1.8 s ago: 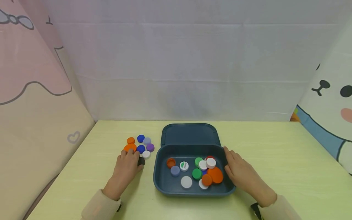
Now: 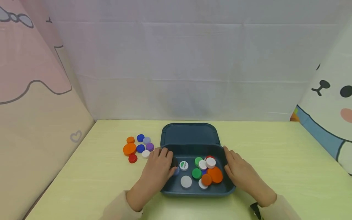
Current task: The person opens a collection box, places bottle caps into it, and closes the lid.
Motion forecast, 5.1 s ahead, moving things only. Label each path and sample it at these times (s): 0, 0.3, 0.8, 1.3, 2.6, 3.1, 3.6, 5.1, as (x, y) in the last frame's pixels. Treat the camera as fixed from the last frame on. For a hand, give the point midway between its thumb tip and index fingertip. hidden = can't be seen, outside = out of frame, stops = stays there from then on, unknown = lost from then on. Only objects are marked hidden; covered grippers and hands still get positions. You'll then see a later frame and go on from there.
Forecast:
black bottle cap: (174, 163) (180, 168) (183, 172) stops
red bottle cap: (133, 158) (133, 158) (133, 158) (133, 158) (133, 158) (133, 158) (133, 158) (140, 153)
left hand: (173, 162) (179, 168) (182, 172) (182, 171) (142, 152) (131, 157) (130, 161) (137, 155)

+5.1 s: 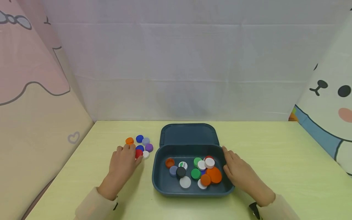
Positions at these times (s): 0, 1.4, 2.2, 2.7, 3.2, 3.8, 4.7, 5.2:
red bottle cap: (139, 153) (171, 170) (172, 177) (173, 179) (172, 182) stops
left hand: (136, 156) (170, 170) (171, 176) (172, 175) (171, 168) (156, 154) (143, 155) (143, 156)

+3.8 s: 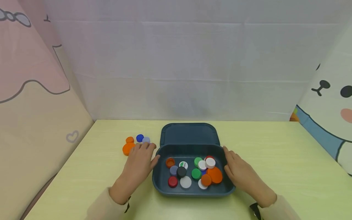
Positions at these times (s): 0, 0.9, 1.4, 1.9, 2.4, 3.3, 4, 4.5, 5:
white bottle cap: (146, 154) (146, 154) (146, 154) (147, 154) (147, 155) (153, 148) (169, 150) (177, 156) (179, 158)
left hand: (156, 154) (144, 155) (143, 156) (144, 156) (144, 156) (150, 150) (166, 152) (174, 158) (176, 159)

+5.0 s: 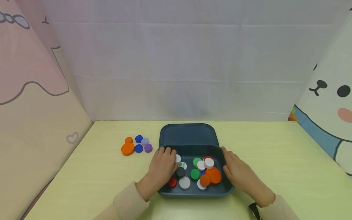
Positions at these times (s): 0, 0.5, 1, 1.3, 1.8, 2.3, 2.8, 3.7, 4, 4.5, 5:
purple bottle cap: (148, 148) (148, 148) (148, 148) (148, 148) (148, 148) (148, 148) (148, 148) (149, 147) (150, 144) (159, 141) (178, 152)
left hand: (175, 160) (175, 161) (170, 152) (160, 146) (146, 146) (145, 147) (146, 148) (147, 148) (147, 146) (157, 144) (176, 153)

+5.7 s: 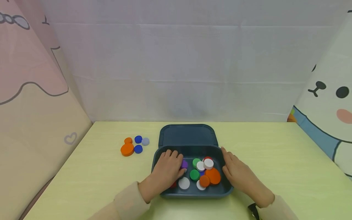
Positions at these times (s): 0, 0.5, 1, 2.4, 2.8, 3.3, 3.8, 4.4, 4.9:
large orange cap: (127, 150) (127, 150) (127, 150) (127, 150) (129, 148) (128, 148) (128, 148) (138, 142) (156, 145)
left hand: (182, 165) (183, 165) (172, 156) (127, 150) (126, 151) (126, 151) (125, 150) (136, 145) (154, 148)

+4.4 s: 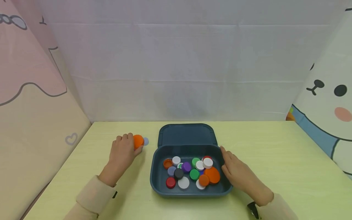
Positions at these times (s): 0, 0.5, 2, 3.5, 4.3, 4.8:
large orange cap: (137, 142) (155, 144) (190, 171) (189, 185) stops
left hand: (135, 145) (153, 148) (189, 173) (174, 157) (141, 148) (135, 149)

